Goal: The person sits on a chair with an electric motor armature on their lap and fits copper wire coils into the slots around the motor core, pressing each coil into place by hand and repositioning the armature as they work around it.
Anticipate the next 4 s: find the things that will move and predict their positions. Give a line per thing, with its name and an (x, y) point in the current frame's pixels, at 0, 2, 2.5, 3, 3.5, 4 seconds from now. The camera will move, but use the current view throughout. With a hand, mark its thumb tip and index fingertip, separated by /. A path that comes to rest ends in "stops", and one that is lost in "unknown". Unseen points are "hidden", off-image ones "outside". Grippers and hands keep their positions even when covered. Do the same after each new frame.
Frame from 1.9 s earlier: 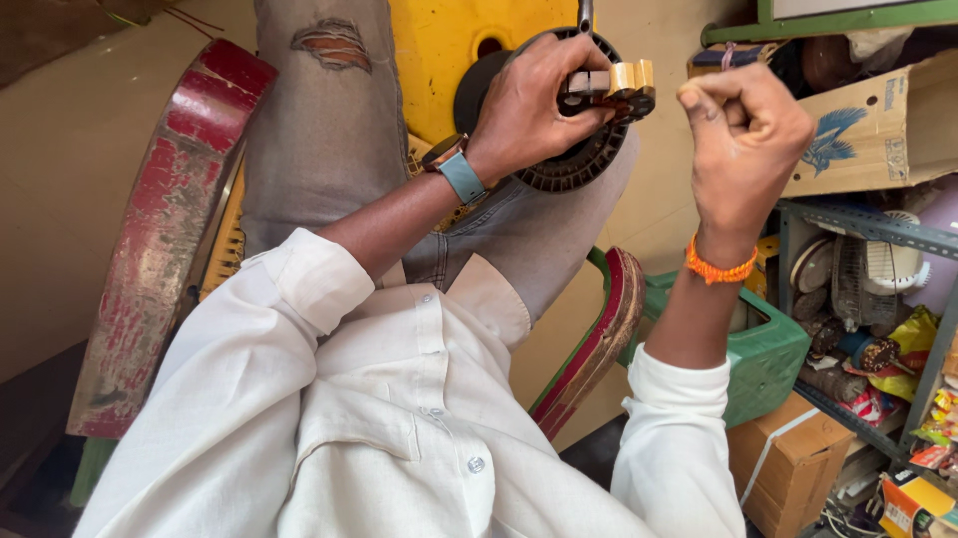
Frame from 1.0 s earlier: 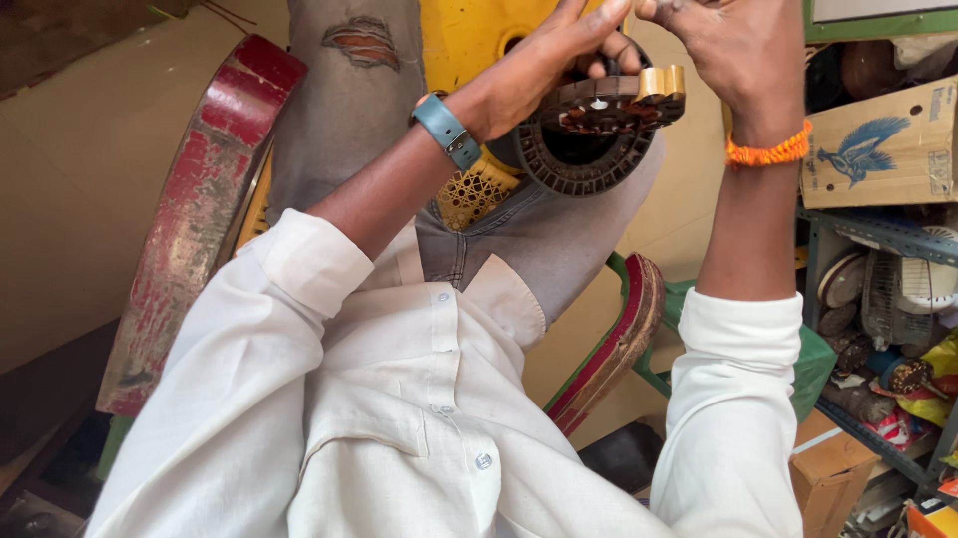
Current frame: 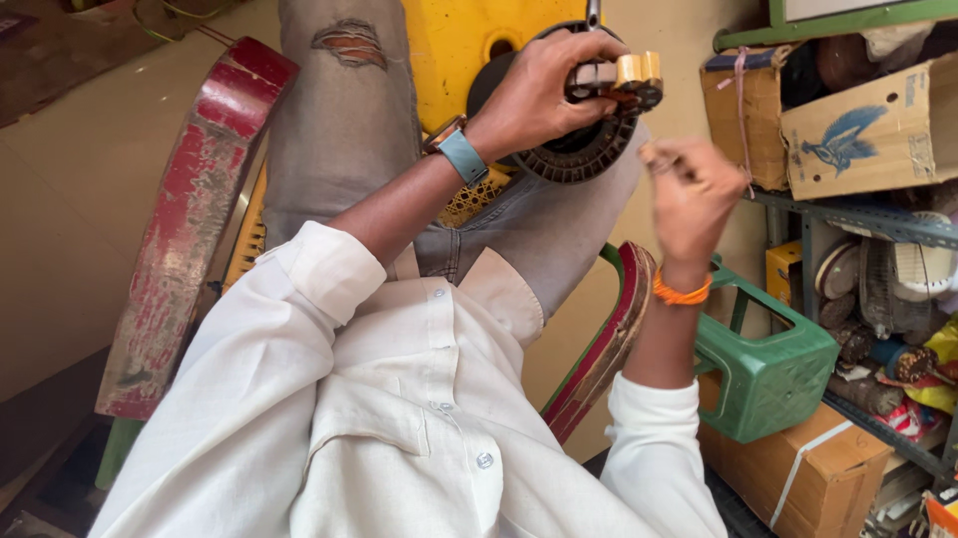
thin copper wire: (647, 133) hidden (623, 95) (640, 138) hidden hidden
left hand: (613, 103)/(622, 56) (589, 36)/(597, 58) (595, 46)/(609, 50) (622, 96)/(627, 33) (619, 94)/(629, 38) (623, 44)/(632, 54)

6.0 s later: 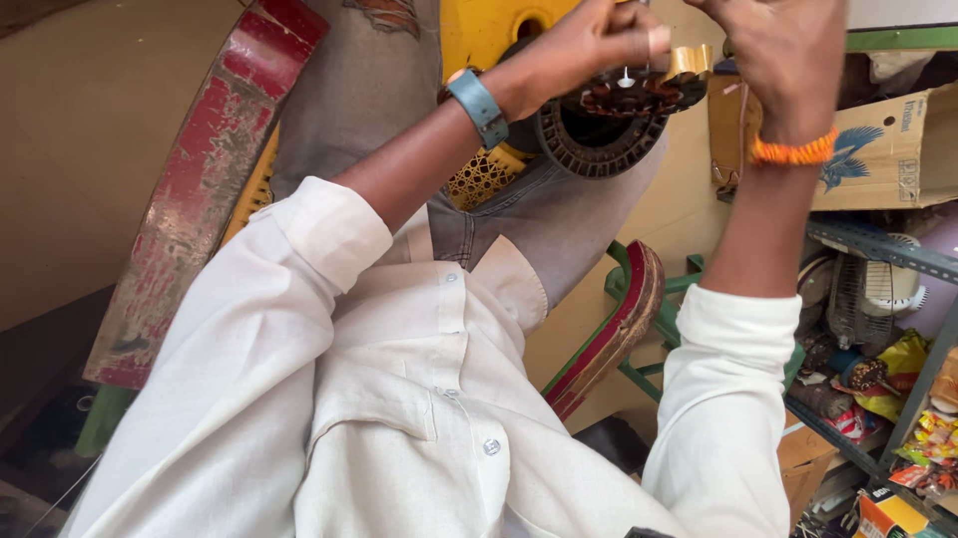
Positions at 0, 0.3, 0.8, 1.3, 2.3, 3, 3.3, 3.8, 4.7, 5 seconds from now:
motor armature with copper coils and yellow slot insert: (635, 87) (638, 84) (652, 74) (652, 79) (641, 87) (639, 86) (637, 84) (643, 73) (637, 89) (639, 89)
thin copper wire: (653, 37) (688, 78) (663, 130) (717, 49) (697, 26) (696, 62) (638, 121) (699, 113) (694, 91) (692, 82)
left hand: (654, 39)/(659, 32) (663, 49)/(675, 30) (655, 96)/(664, 44) (646, 92)/(654, 51) (666, 71)/(685, 23) (658, 65)/(671, 41) (655, 60)/(672, 32) (644, 94)/(644, 40) (656, 47)/(662, 47) (660, 72)/(681, 33)
right hand: outside/(706, 2) (716, 64)/(704, 75) (672, 137)/(671, 144) (734, 37)/(744, 42) (720, 18)/(723, 24) (705, 61)/(717, 73) (649, 132)/(652, 133) (712, 111)/(713, 123) (700, 17)/(707, 9) (710, 74)/(709, 80)

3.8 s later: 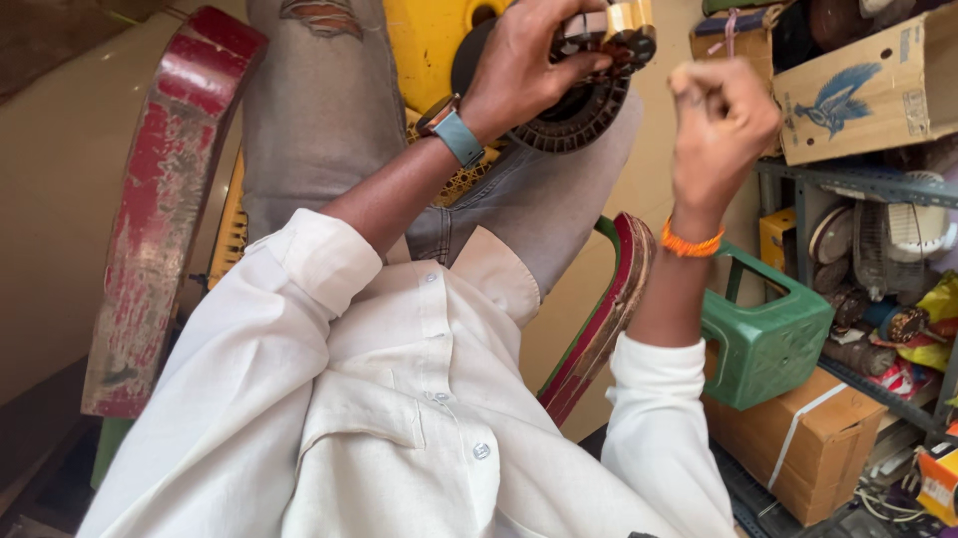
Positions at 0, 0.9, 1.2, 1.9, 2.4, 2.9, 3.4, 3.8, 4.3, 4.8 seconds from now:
motor armature with copper coils and yellow slot insert: (602, 40) (596, 57) (598, 57) (587, 53) (565, 61) (565, 64) (555, 58) (566, 63) (570, 61) (584, 59)
thin copper wire: (665, 72) (653, 49) (648, 39) (611, 73) (579, 96) (636, 81) hidden hidden hidden hidden
left hand: (606, 62)/(596, 6) (606, 9)/(616, 11) (614, 35)/outside (638, 12)/(635, 10) (600, 9)/(593, 30) (608, 15)/(588, 35) outside/(591, 24) (588, 30)/(593, 41) (581, 13)/(603, 22) (588, 49)/(602, 11)
right hand: (678, 68)/(681, 79) outside (665, 28)/(665, 33) (609, 71)/(621, 91) (583, 99)/(584, 102) (655, 90)/(637, 88) (612, 51)/(611, 60) (600, 79)/(602, 92) (606, 70)/(609, 90) (596, 69)/(599, 94)

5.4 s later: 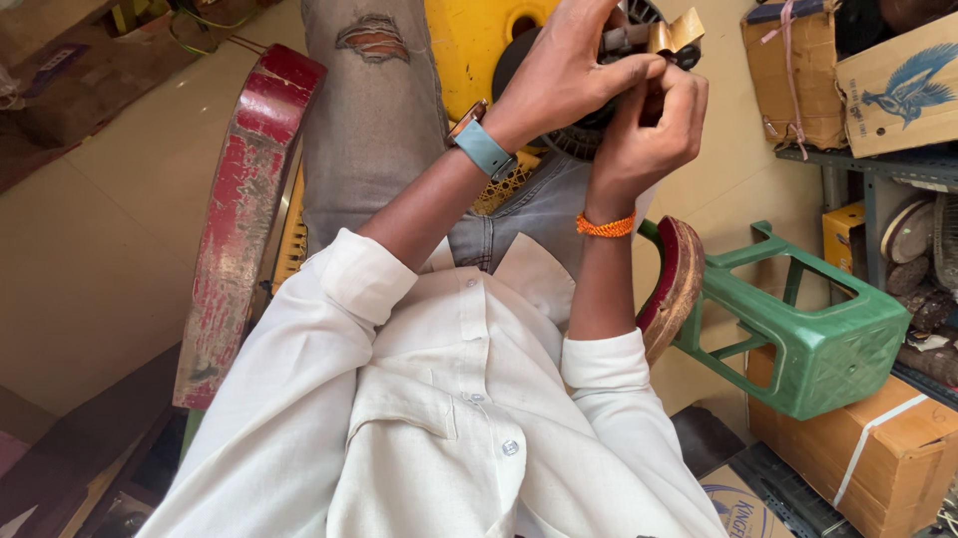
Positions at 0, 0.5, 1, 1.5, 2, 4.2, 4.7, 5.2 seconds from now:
motor armature with copper coils and yellow slot insert: (636, 48) (638, 49) (639, 47) (621, 60) (619, 71) (604, 74) (615, 76) (612, 74)
thin copper wire: hidden hidden (633, 110) (622, 105) (645, 108) (634, 157) (632, 139) (629, 119)
left hand: (649, 63)/(624, 14) (643, 72)/(631, 13) (642, 65)/(635, 4) (597, 12)/(603, 19) (616, 40)/(628, 33) (607, 32)/(611, 19) (607, 57)/(634, 34) (606, 58)/(625, 30)
right hand: (644, 62)/(650, 72) (589, 108)/(635, 86) (647, 118)/(634, 125) (637, 118)/(619, 122) (665, 117)/(642, 118) (662, 165)/(638, 177) (651, 153)/(621, 138) (649, 120)/(626, 130)

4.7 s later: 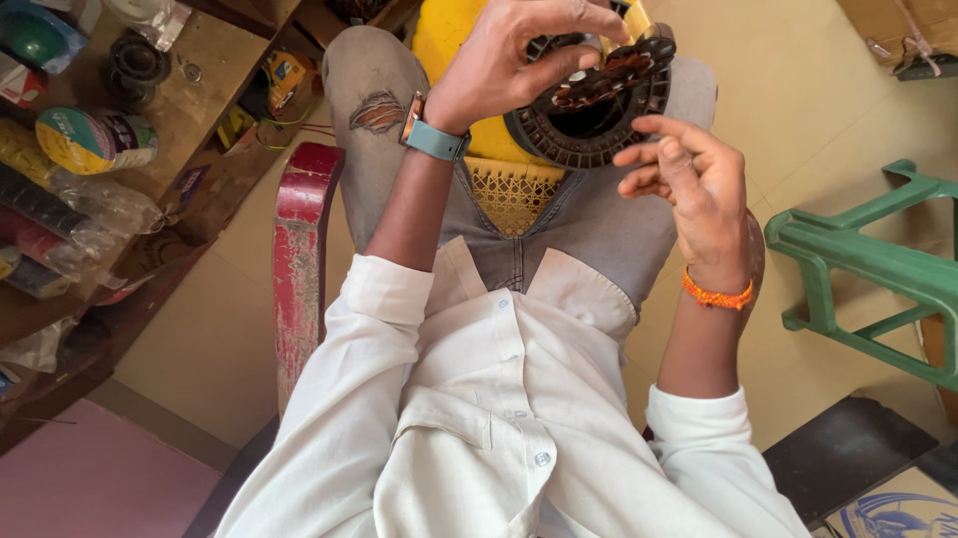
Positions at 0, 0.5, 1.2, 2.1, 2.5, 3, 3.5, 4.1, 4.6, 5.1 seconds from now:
motor armature with copper coils and yellow slot insert: (608, 72) (604, 70) (601, 68) (622, 56) (629, 51) (626, 48) (628, 65) (633, 55) (626, 57) (618, 55)
thin copper wire: (647, 127) (637, 109) (671, 86) (676, 60) (674, 5) (644, 3) (615, 2) (653, 65) (672, 72) (701, 55)
left hand: (595, 57)/(615, 26) (594, 58)/(606, 25) (592, 62)/(606, 24) (616, 70)/(603, 13) (624, 70)/(608, 13) (634, 69)/outside (601, 8)/(614, 18) (635, 8)/(641, 4) (634, 11)/outside (612, 67)/outside
right hand: (669, 136)/(640, 126) (656, 105)/(638, 119) (688, 87)/(683, 91) (686, 61)/(696, 66) (678, 4)/(697, 1) unknown

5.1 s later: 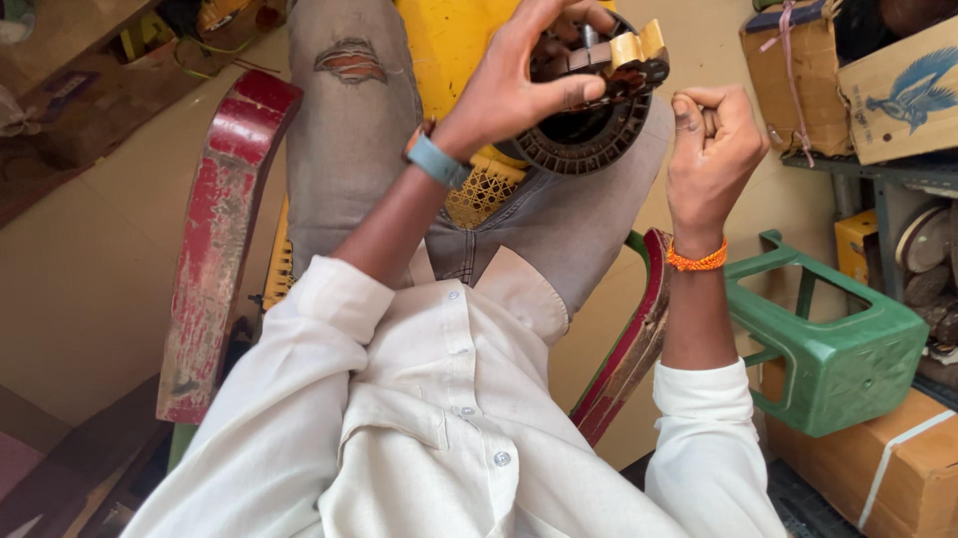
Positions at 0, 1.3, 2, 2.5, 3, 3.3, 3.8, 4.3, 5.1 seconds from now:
motor armature with copper coils and yellow slot insert: (602, 72) (621, 70) (628, 71) (622, 72) (618, 81) (611, 83) (613, 76) (621, 64) (622, 71)
thin copper wire: (669, 94) (684, 33) (693, 2) (624, 6) outside (659, 79) (670, 83) (656, 118) (648, 6)
left hand: (594, 82)/(596, 9) (634, 82)/(613, 42) (640, 85)/(620, 49) (643, 74)/(613, 17) (620, 61)/(619, 16) (620, 69)/(627, 35) (612, 47)/(622, 18) (630, 85)/(624, 26) (630, 93)/(614, 35)
right hand: (682, 94)/(688, 104) (700, 25)/(716, 38) outside/(730, 10) outside outside (667, 71)/(689, 78) (673, 79)/(686, 93) (667, 128)/(664, 128) outside

